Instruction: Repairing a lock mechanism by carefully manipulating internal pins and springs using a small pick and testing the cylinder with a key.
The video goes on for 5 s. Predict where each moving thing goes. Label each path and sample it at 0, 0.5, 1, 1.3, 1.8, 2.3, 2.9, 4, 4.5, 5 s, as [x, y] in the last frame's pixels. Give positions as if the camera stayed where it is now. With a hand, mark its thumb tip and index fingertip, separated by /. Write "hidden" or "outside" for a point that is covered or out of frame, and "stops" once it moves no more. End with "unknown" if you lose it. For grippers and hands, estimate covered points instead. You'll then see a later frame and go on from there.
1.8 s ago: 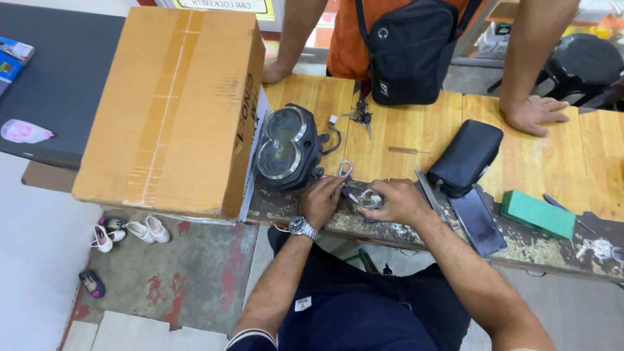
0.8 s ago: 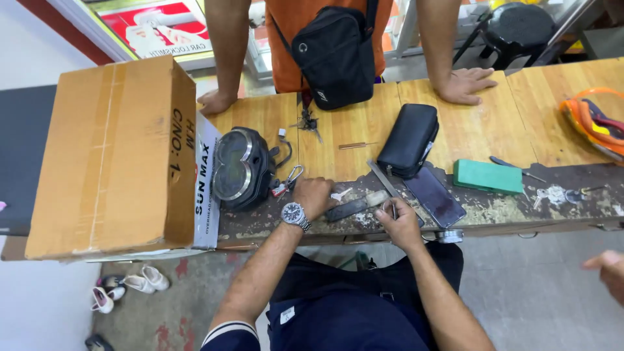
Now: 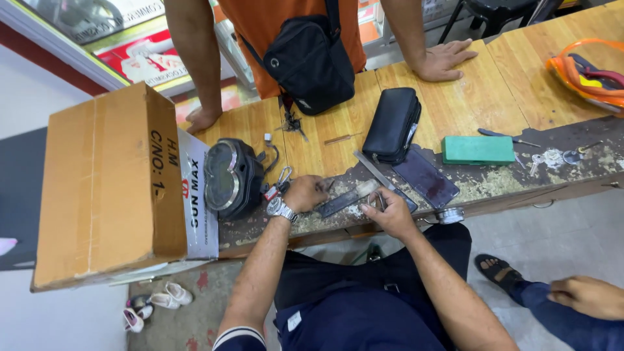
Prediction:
small round magnifying loupe: [378, 203] [352, 211] [345, 214] stops
single silver key: [327, 186] [333, 211] [333, 210] [333, 212] [334, 211] [332, 212] hidden hidden hidden hidden
left hand: [329, 199]/[326, 195] [329, 211]/[331, 208] stops
right hand: [363, 206]/[370, 201] [341, 220]/[341, 196] [336, 223]/[333, 204] stops

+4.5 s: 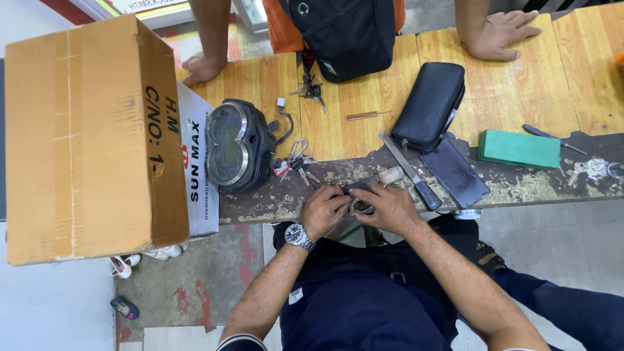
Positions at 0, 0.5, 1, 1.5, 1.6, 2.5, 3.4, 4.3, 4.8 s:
small round magnifying loupe: [362, 207] [364, 203] [365, 203] [367, 202] [366, 201] [388, 166] [366, 150] stops
flat metal file with black handle: [409, 171] [409, 171] [409, 171] [409, 171] [409, 171] [409, 171] [406, 164] [403, 188] [403, 188]
single silver key: hidden hidden hidden hidden hidden [349, 195] [370, 186] [387, 182] [387, 179]
left hand: [348, 202]/[350, 199] [348, 200]/[351, 197] [346, 203]/[349, 201] [347, 205]/[350, 199] [347, 205]/[350, 199] [343, 200]/[349, 197] [367, 189]/[367, 178] [385, 193]/[384, 174] [383, 191]/[387, 184]
right hand: [356, 212]/[352, 194] [355, 210]/[353, 191] [351, 215]/[350, 191] [350, 213]/[350, 193] [350, 214]/[350, 193] [368, 181]/[380, 156] [416, 195]/[424, 179] [411, 222]/[410, 201] [405, 221]/[405, 196]

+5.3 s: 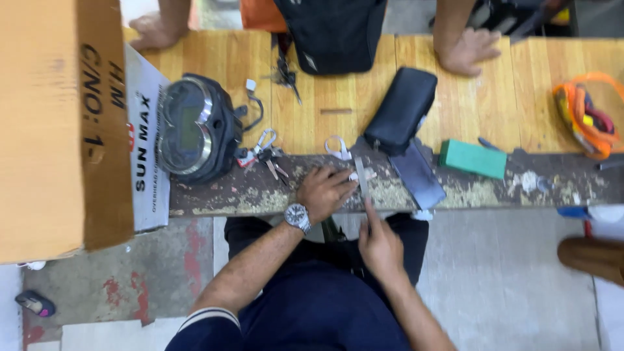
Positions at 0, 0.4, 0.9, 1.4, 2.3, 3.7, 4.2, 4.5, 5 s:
flat metal file with black handle: [365, 189] [367, 170] [368, 197] [366, 168] [363, 181] [372, 191] [355, 170] [355, 163] [367, 190]
right hand: [363, 223]/[365, 200] [362, 210]/[364, 189] [362, 237]/[364, 213] [361, 211]/[364, 187] [361, 235]/[366, 204] [370, 203]/[376, 178] [361, 200]/[362, 177] [360, 199]/[361, 177] [365, 232]/[365, 208]

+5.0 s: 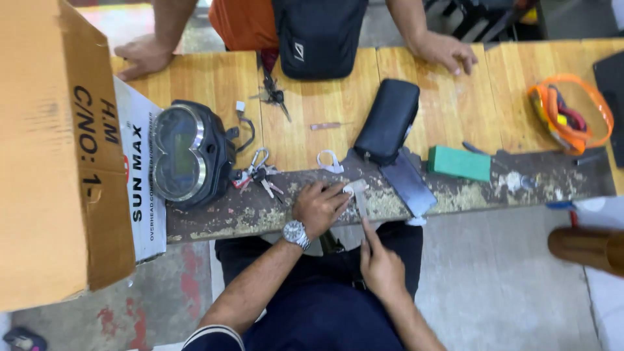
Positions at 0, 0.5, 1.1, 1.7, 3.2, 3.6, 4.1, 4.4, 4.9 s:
flat metal file with black handle: [364, 214] [363, 185] [364, 192] [363, 210] [354, 186] [360, 177] [360, 213] [359, 206] [355, 188]
right hand: [363, 245]/[361, 221] [362, 211]/[361, 189] [364, 219]/[364, 196] [363, 244]/[364, 214] [356, 213]/[354, 189] [359, 203]/[357, 181] [363, 247]/[364, 219] [359, 238]/[360, 212] [356, 216]/[355, 193]

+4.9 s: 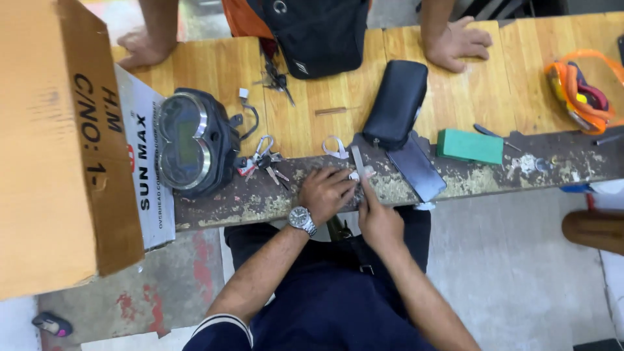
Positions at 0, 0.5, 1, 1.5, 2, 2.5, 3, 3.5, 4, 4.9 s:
flat metal file with black handle: [362, 175] [375, 173] [363, 176] [367, 197] [367, 173] [374, 181] [384, 192] [369, 186] [360, 179] [361, 168]
right hand: [363, 203]/[362, 179] [376, 201]/[375, 176] [363, 206]/[362, 183] [367, 229]/[366, 202] [366, 200]/[366, 175] [371, 208]/[369, 180] [382, 213]/[391, 189] [371, 214]/[371, 188] [362, 209]/[362, 184] [362, 196]/[361, 173]

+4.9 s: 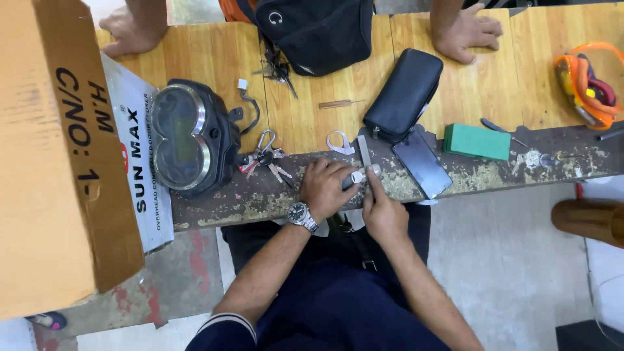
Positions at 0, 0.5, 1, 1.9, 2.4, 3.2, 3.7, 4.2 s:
flat metal file with black handle: [368, 165] [371, 196] [365, 168] [374, 160] [385, 180] [386, 186] [388, 185] [367, 180]
right hand: [368, 194]/[367, 169] [370, 228]/[370, 204] [365, 199]/[365, 175] [374, 189]/[375, 165] [378, 208]/[387, 181] [383, 210]/[392, 184] [386, 212]/[394, 187] [369, 211]/[369, 186]

